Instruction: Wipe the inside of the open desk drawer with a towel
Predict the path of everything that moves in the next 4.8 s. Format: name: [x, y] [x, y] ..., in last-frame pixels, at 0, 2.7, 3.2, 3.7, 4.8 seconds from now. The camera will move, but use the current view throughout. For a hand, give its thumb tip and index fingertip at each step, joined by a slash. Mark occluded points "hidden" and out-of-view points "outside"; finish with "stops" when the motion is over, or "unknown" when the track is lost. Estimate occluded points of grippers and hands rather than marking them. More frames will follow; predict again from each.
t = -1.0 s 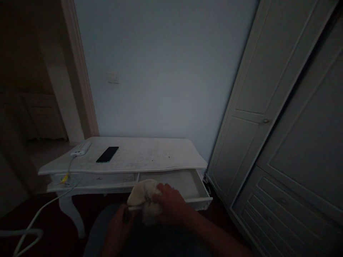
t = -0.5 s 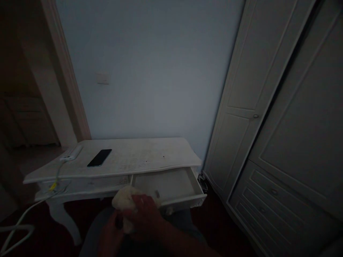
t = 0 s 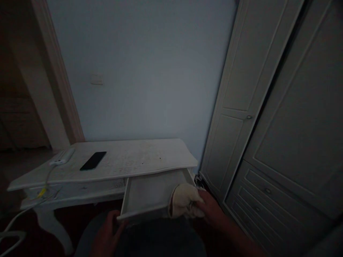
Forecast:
beige printed towel: hidden [144, 213] [165, 208] [166, 209] [187, 208]

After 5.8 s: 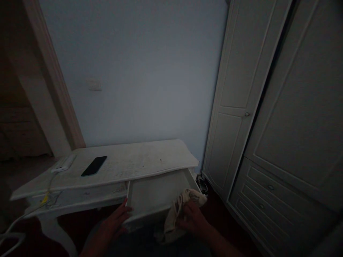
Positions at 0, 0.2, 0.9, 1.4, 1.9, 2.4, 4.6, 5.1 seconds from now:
beige printed towel: [180, 213] [188, 216] [190, 214] [197, 200] [165, 225] [140, 229] [160, 207] hidden
white desk drawer: [161, 196] [162, 196] [163, 195] [161, 196] [161, 197] [163, 196] [164, 204] [163, 205]
left hand: [125, 224]/[130, 215] [123, 224]/[130, 215] [155, 217]/[158, 211] [156, 217]/[156, 216] [145, 228]/[150, 224] [118, 232]/[122, 205] [144, 240]/[146, 222] [140, 244]/[144, 239]
right hand: [178, 220]/[177, 222] [193, 217]/[190, 215] [187, 217]/[184, 212] [204, 200]/[199, 190] [167, 231]/[160, 205] [139, 227]/[141, 219] [148, 231]/[141, 228] unknown

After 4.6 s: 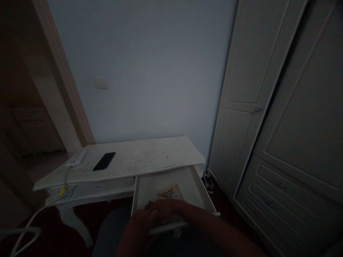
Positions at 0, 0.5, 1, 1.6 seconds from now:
beige printed towel: [167, 201] hidden hidden [181, 197]
left hand: [153, 230]/[155, 215] [149, 234]/[153, 230] [146, 217]/[150, 207] [185, 211]/[191, 192]

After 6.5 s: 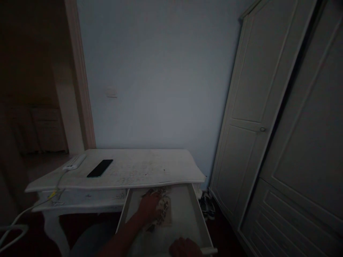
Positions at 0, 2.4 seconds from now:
beige printed towel: [157, 208] [172, 226]
left hand: [159, 215]/[163, 200] [167, 243]/[173, 239]

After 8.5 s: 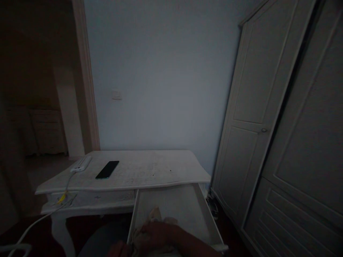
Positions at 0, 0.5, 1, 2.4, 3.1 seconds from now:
beige printed towel: [154, 230] [175, 231] [153, 218] [183, 213] [171, 204]
right hand: [139, 256]/[137, 238] [174, 250]/[170, 231] [136, 230]/[137, 220] [180, 220]/[178, 203] [164, 198]/[162, 191]

